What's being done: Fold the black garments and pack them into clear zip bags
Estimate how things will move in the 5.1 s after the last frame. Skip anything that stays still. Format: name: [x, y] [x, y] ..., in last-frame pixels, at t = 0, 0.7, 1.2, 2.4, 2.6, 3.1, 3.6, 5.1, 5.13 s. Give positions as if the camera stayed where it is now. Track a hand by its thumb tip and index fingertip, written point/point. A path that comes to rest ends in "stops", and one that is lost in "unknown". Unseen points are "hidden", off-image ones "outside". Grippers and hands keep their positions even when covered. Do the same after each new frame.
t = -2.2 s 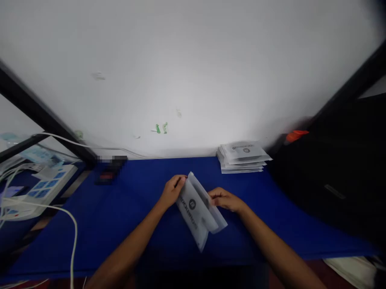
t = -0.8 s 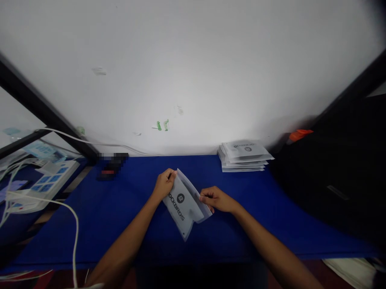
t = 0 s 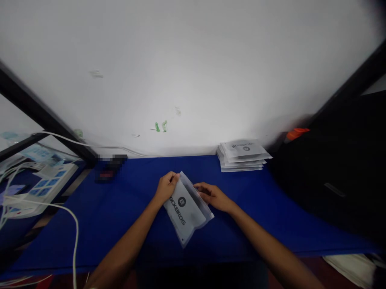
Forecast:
frosted Rockbros zip bag: [187, 208] [203, 178] [189, 175] [193, 163] stops
left hand: [179, 174]/[177, 181] [192, 186]/[191, 183] [169, 168]/[164, 168] [187, 181]/[185, 168] [200, 203]/[197, 174] [179, 176]/[184, 174] [180, 199]/[180, 202] [182, 180]/[181, 178] [183, 184]/[181, 181]
right hand: [197, 194]/[192, 188] [211, 174]/[208, 173] [203, 192]/[201, 189] [205, 183]/[203, 186] [204, 186]/[204, 191] [213, 183]/[221, 191] [224, 191]/[235, 194] [223, 174]/[222, 168] [221, 176]/[220, 170]

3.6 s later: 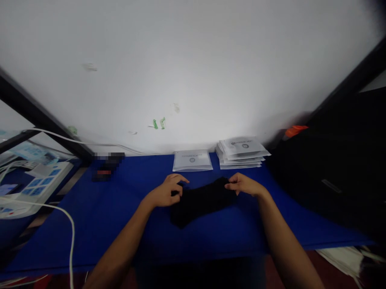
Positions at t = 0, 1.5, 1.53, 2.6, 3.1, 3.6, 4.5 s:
frosted Rockbros zip bag: [245, 147] [245, 147] [245, 147] [245, 147] [235, 160] [204, 214] [191, 207]
black fabric garment: [202, 201] [199, 192] [199, 192] [200, 215] stops
left hand: [180, 197]/[179, 200] [181, 178]/[180, 176] [182, 181]/[180, 179] [187, 196]/[185, 195] [190, 203]/[190, 192] [188, 181]/[187, 187] [180, 174]/[175, 183]
right hand: [223, 188]/[234, 192] [222, 172]/[221, 165] [221, 173]/[220, 167] [238, 156]/[235, 161] [250, 165]/[247, 167] [224, 201]/[221, 205] [206, 195]/[212, 201]

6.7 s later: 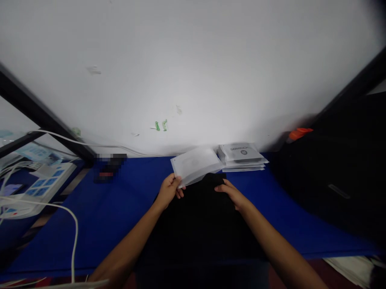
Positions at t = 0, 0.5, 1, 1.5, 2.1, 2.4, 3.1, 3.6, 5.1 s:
black fabric garment: [208, 189] [205, 184] [207, 182] [208, 181] [205, 194] [202, 195] [203, 205] [199, 216] [200, 214]
left hand: [184, 176]/[181, 181] [179, 172]/[177, 171] [180, 175]/[176, 166] [179, 174]/[176, 168] [203, 210]/[199, 175] [197, 217]/[193, 171] [190, 216]/[197, 191] [163, 177]/[167, 182] [164, 189]/[172, 181]
right hand: [214, 187]/[213, 183] [209, 179]/[209, 178] [211, 177]/[209, 175] [212, 174]/[210, 172] [210, 183]/[207, 187] [212, 190]/[212, 190] [219, 198]/[213, 192] [232, 196]/[224, 191] [225, 177]/[225, 174]

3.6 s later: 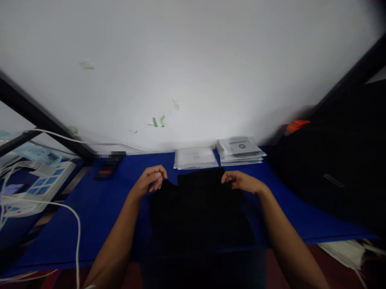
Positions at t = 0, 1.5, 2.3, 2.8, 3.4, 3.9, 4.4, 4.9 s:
frosted Rockbros zip bag: [241, 146] [241, 146] [241, 146] [241, 146] [231, 157] [243, 159] [246, 147] [246, 147]
left hand: [162, 172]/[166, 177] [164, 184]/[172, 176] [169, 212]/[172, 216] [189, 204]/[187, 200] [162, 216]/[177, 218] [179, 189]/[173, 185] [182, 178]/[177, 183] [180, 171]/[178, 174]
right hand: [231, 189]/[223, 184] [224, 171]/[224, 168] [237, 189]/[230, 197] [237, 156]/[238, 160] [244, 157]/[241, 160] [259, 155]/[249, 156] [232, 164]/[236, 173] [223, 165]/[224, 164]

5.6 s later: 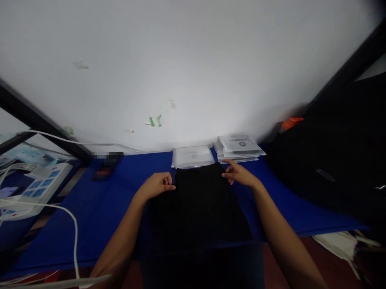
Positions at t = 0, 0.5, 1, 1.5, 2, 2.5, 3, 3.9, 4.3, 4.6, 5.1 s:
frosted Rockbros zip bag: [241, 144] [241, 144] [241, 144] [241, 144] [241, 144] [241, 144] [243, 145] [206, 210] [209, 222] [199, 205] [197, 204]
left hand: [176, 186]/[170, 184] [167, 176]/[166, 180] [169, 173]/[164, 175] [174, 196]/[170, 194] [167, 224]/[168, 217] [166, 236]/[165, 240] [198, 228]/[194, 197] [195, 173]/[191, 181] [201, 179]/[197, 186] [185, 169]/[184, 175] [185, 168]/[183, 174]
right hand: [223, 175]/[221, 162] [219, 177]/[219, 165] [216, 180]/[216, 176] [240, 227]/[229, 222] [243, 223]/[236, 222] [243, 226]/[243, 230] [241, 149]/[242, 152] [205, 185]/[210, 191] [200, 177]/[206, 185] [202, 182]/[211, 189] [206, 184]/[202, 182]

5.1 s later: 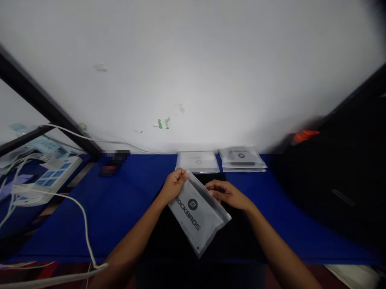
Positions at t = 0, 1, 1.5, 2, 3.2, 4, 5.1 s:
frosted Rockbros zip bag: [198, 213] [202, 168] [200, 164] stops
black fabric garment: hidden [214, 186] [210, 185] [209, 183] [207, 199] [202, 215] [201, 219]
left hand: [189, 173]/[186, 179] [182, 166]/[181, 169] [187, 170]/[183, 175] [182, 166]/[176, 165] [195, 195]/[197, 190] [181, 226]/[185, 210] [179, 236]/[177, 229]
right hand: [209, 193]/[204, 189] [217, 176]/[215, 173] [215, 180]/[214, 178] [214, 178]/[212, 176] [222, 183]/[229, 190] [243, 217]/[223, 196] [228, 215]/[231, 216]

